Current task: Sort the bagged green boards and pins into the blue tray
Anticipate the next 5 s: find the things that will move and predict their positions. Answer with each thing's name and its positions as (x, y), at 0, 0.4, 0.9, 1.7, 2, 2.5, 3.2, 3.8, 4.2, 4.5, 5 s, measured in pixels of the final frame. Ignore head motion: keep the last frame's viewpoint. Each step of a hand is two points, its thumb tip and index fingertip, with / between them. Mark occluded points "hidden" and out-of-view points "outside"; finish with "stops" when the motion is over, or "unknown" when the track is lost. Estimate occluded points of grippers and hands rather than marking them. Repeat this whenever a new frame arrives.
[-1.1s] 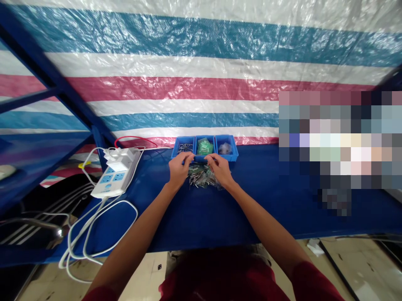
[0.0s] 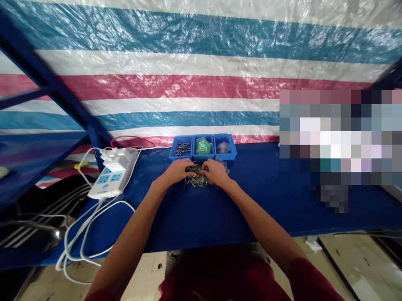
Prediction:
small metal pin: hidden (203, 163) (199, 164) (196, 157) (201, 161) (199, 162) (200, 161) (200, 160) (181, 145) hidden hidden
left hand: (197, 174)/(196, 170) (200, 166)/(200, 165) (198, 163)/(197, 169) (195, 157)/(194, 159) (200, 162)/(196, 161) (197, 160)/(196, 166) (197, 160)/(197, 162) (197, 160)/(197, 161) (177, 144)/(179, 144) (186, 154)/(186, 156) (185, 179)/(185, 179)
right hand: (201, 172)/(202, 172) (207, 162)/(207, 163) (202, 163)/(202, 166) (207, 156)/(204, 161) (204, 159)/(203, 163) (203, 161)/(202, 167) (204, 158)/(202, 165) (203, 159)/(202, 164) (208, 155)/(203, 158) (207, 157)/(205, 161) (206, 160)/(203, 164)

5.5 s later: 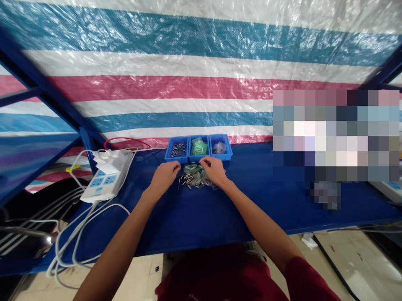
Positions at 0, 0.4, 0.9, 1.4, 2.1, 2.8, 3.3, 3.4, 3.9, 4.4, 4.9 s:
left hand: (179, 169)/(181, 171) (172, 170)/(176, 170) (198, 156)/(198, 158) (196, 160)/(195, 161) (194, 160)/(194, 164) (193, 160)/(192, 165) (193, 159)/(194, 161) (193, 161)/(194, 162) (194, 159)/(193, 158) (193, 159)/(193, 160) (194, 158)/(194, 157)

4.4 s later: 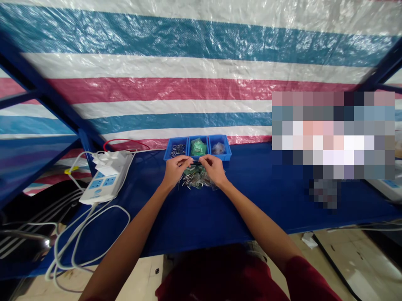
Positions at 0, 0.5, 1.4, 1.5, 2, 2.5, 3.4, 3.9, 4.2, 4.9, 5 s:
left hand: (193, 159)/(193, 161) (194, 159)/(193, 158) (197, 163)/(195, 161) (196, 163)/(195, 163) (184, 153)/(185, 152) (193, 173)/(194, 171) (193, 157)/(195, 156) (195, 160)/(193, 153) (193, 157)/(193, 157) (192, 156)/(190, 152) (194, 158)/(194, 156)

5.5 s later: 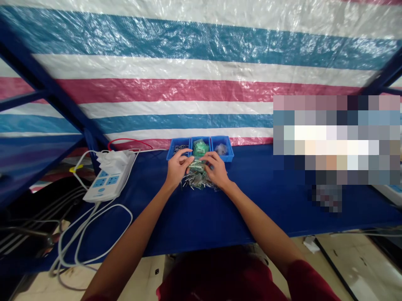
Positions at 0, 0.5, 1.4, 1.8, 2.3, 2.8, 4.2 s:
small bag with green board: (197, 161) (198, 157) (204, 148) (205, 149) (201, 148) stops
left hand: (194, 157)/(193, 153) (195, 157)/(193, 160) (204, 147)/(204, 149) (204, 145)/(207, 144) (197, 170)/(198, 166) (196, 171)/(196, 174) (197, 163)/(198, 161)
right hand: (204, 164)/(199, 160) (204, 160)/(202, 151) (210, 158)/(205, 158) (210, 159)/(205, 158) (203, 169)/(202, 166) (203, 171)/(202, 170) (206, 159)/(202, 159)

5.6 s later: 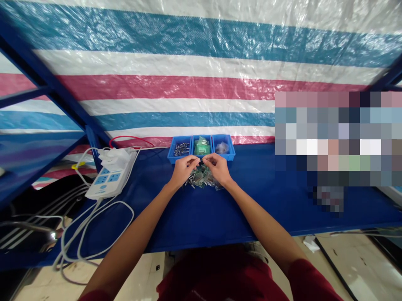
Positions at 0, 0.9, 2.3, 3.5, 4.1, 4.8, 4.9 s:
small metal pin: (201, 159) (202, 160) (191, 152) hidden hidden hidden hidden
left hand: (200, 160)/(200, 164) (201, 161)/(201, 165) (186, 151)/(189, 153) (205, 187)/(206, 166) (201, 181)/(201, 163) (194, 181)/(193, 174) (194, 181)/(193, 174)
right hand: (204, 160)/(203, 161) (203, 158)/(205, 166) (206, 156)/(202, 161) (206, 186)/(205, 166) (206, 179)/(206, 160) (201, 174)/(207, 177) (199, 174)/(203, 177)

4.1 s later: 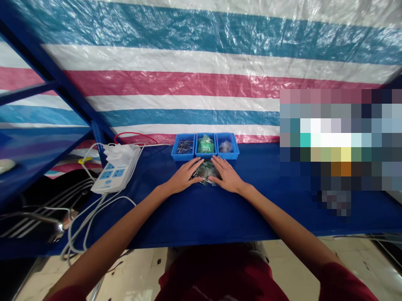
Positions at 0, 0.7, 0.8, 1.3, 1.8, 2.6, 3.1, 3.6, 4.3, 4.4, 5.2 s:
small clear plastic bag: hidden (210, 166) (208, 167) (205, 154) (206, 155) (207, 158) (204, 160) (204, 157) (202, 157) (203, 160) (216, 159)
left hand: (203, 179)/(204, 161) (197, 178)/(196, 171) (197, 178)/(196, 172) (205, 157)/(204, 153) (205, 157)/(203, 160) (207, 157)/(206, 159) (202, 154)/(203, 159) (201, 156)/(202, 162) (204, 158)/(202, 155) (202, 154)/(201, 158) (199, 156)/(199, 164)
right hand: (208, 177)/(209, 158) (204, 172)/(209, 175) (202, 172)/(206, 175) (207, 155)/(208, 158) (215, 155)/(205, 150) (210, 155)/(208, 156) (208, 160)/(208, 162) (215, 156)/(204, 153) (209, 162)/(203, 159) (207, 161)/(205, 161) (214, 157)/(212, 156)

